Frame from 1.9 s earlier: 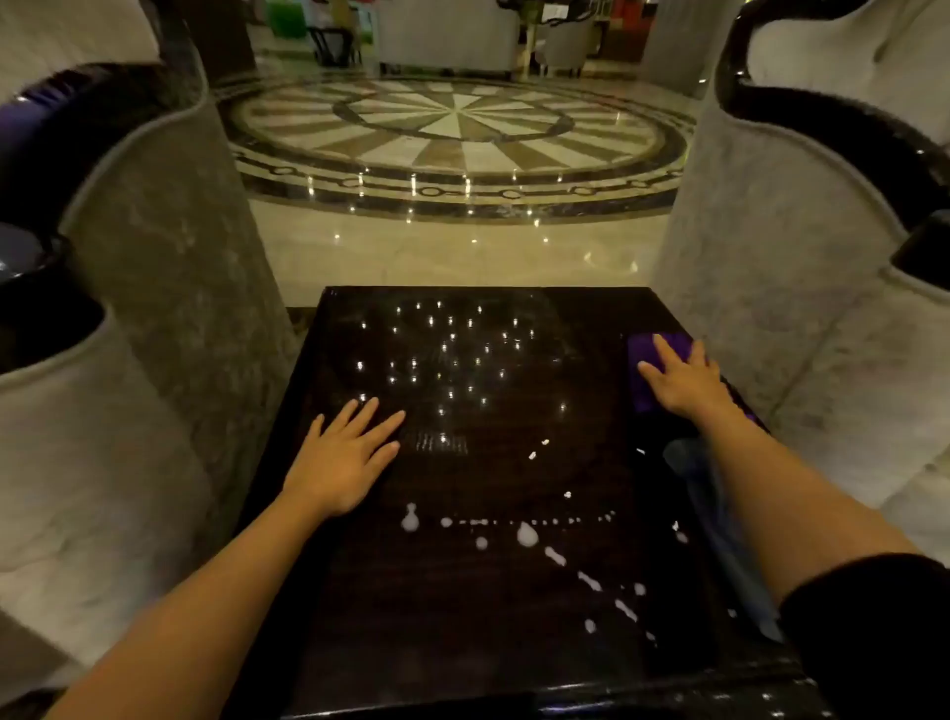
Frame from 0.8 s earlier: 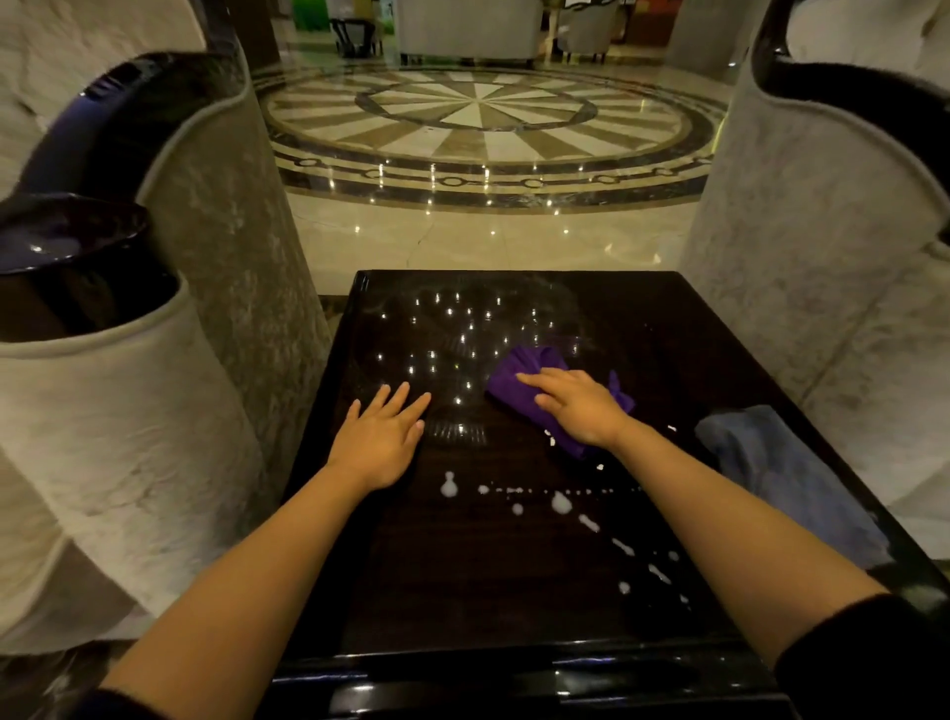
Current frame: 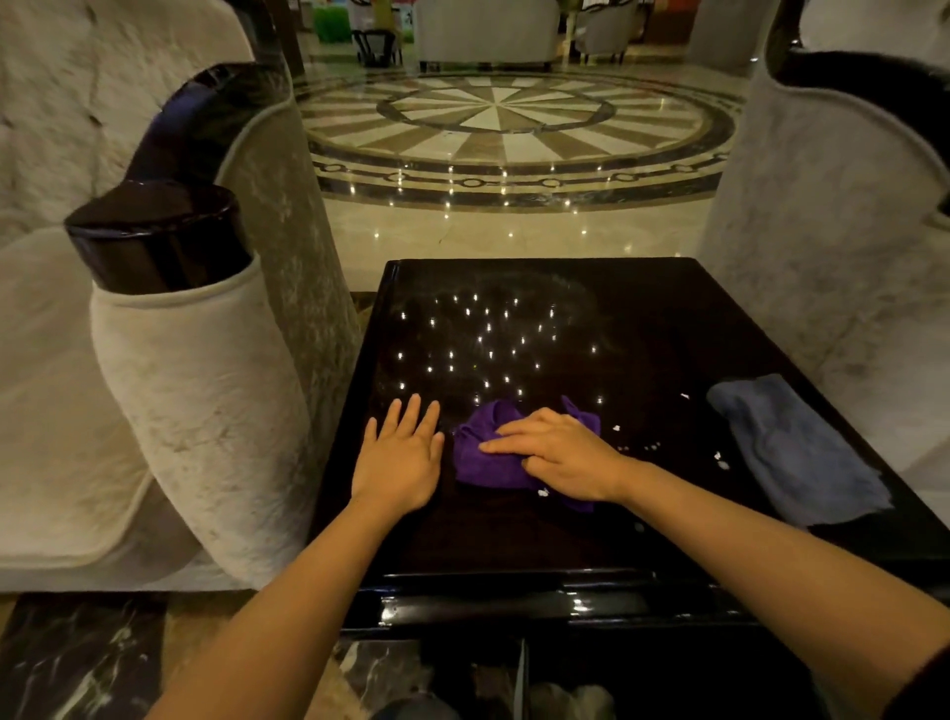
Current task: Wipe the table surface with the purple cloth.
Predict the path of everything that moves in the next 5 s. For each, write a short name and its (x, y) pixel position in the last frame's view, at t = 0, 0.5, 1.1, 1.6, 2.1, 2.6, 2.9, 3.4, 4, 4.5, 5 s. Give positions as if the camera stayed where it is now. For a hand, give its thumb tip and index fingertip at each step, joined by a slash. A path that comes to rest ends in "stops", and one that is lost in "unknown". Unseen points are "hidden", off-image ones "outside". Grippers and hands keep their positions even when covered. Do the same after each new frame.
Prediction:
purple cloth: (520, 448) (633, 556) (731, 433) (698, 397) (653, 442) (687, 618) (730, 502) (713, 434) (719, 517) outside outside
left hand: (437, 431)/(430, 395) (436, 431)/(430, 396) (440, 425)/(432, 391) (493, 432)/(486, 395) (493, 434)/(485, 396) (491, 434)/(483, 397) (492, 434)/(485, 397) (493, 441)/(486, 403) (491, 434)/(484, 398) (490, 433)/(483, 401) (628, 705)/(682, 599)
right hand: (520, 454)/(476, 438) (617, 551)/(563, 524) (717, 399)/(678, 364) (700, 384)/(686, 353) (637, 426)/(601, 406) (661, 579)/(609, 560) (701, 467)/(655, 447) (709, 423)/(673, 408) (707, 489)/(666, 463) (709, 673)/(661, 654) (758, 630)/(738, 580)

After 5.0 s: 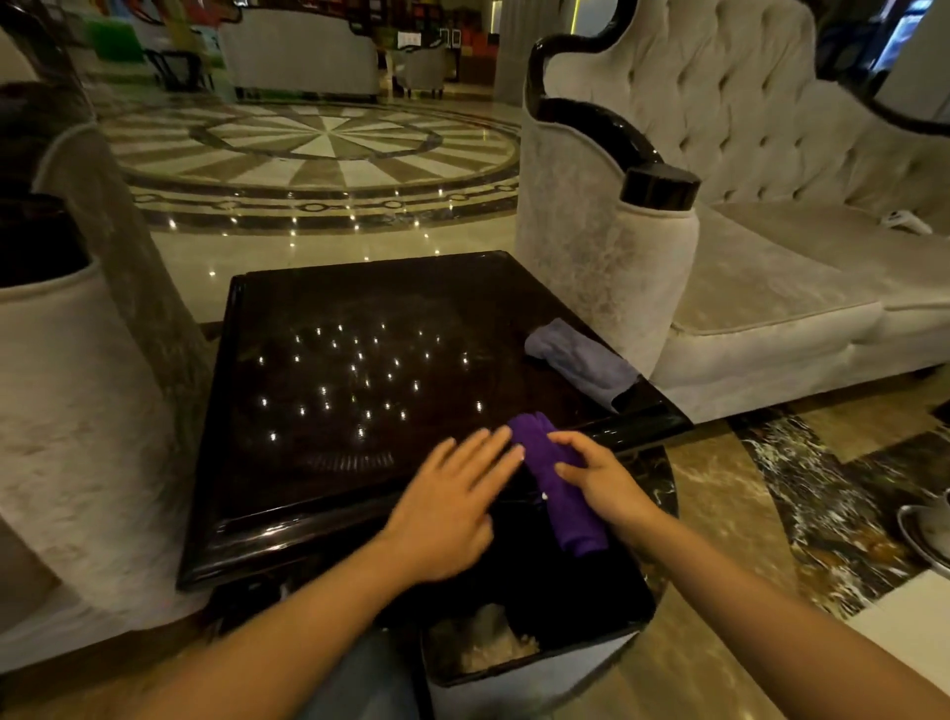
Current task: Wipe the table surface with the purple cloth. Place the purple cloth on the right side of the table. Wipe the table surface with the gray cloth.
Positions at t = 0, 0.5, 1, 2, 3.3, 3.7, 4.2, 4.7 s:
purple cloth: (557, 482) (564, 489) (589, 479) (510, 297) stops
gray cloth: (582, 362) (582, 362) (582, 362) (582, 362) (523, 320) (440, 328) (414, 381) (487, 456)
left hand: (473, 533)/(499, 457) (509, 562)/(524, 479) (514, 558)/(542, 497) (381, 380)/(373, 355) (358, 370)/(349, 337) (331, 396)/(321, 370) stops
right hand: (552, 469)/(534, 440) (558, 465)/(542, 440) (578, 454)/(563, 431) (507, 288)/(509, 279) (502, 309)/(490, 288) (414, 324)/(416, 304) (394, 404)/(371, 388) (470, 458)/(446, 454)

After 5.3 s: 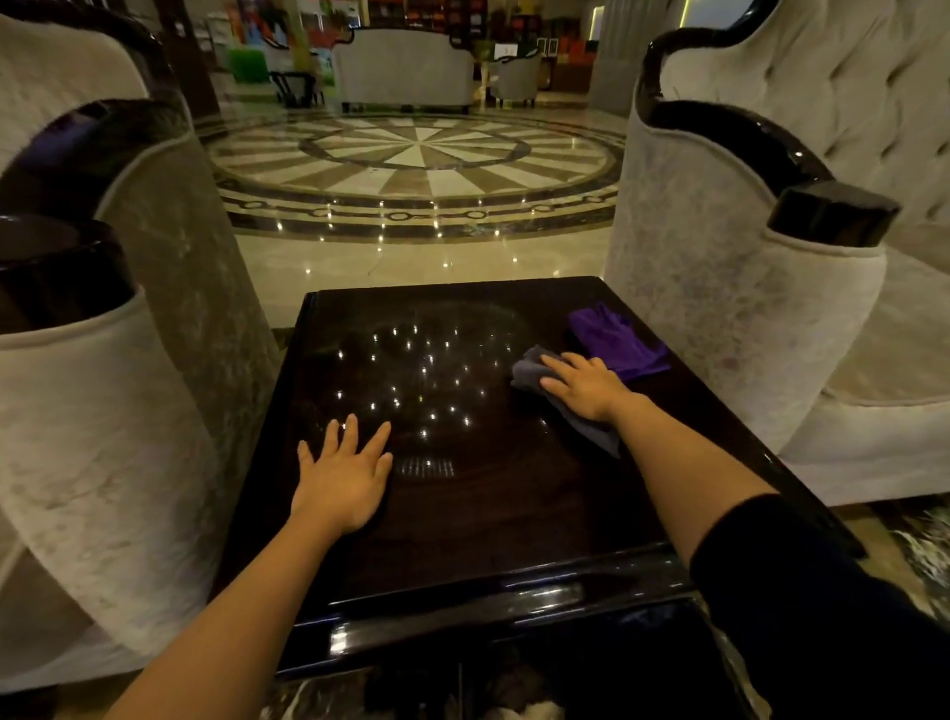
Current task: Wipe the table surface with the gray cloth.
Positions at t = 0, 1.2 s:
gray cloth: (567, 398) (610, 552)
right hand: (544, 377)/(543, 353) (585, 541)/(561, 505)

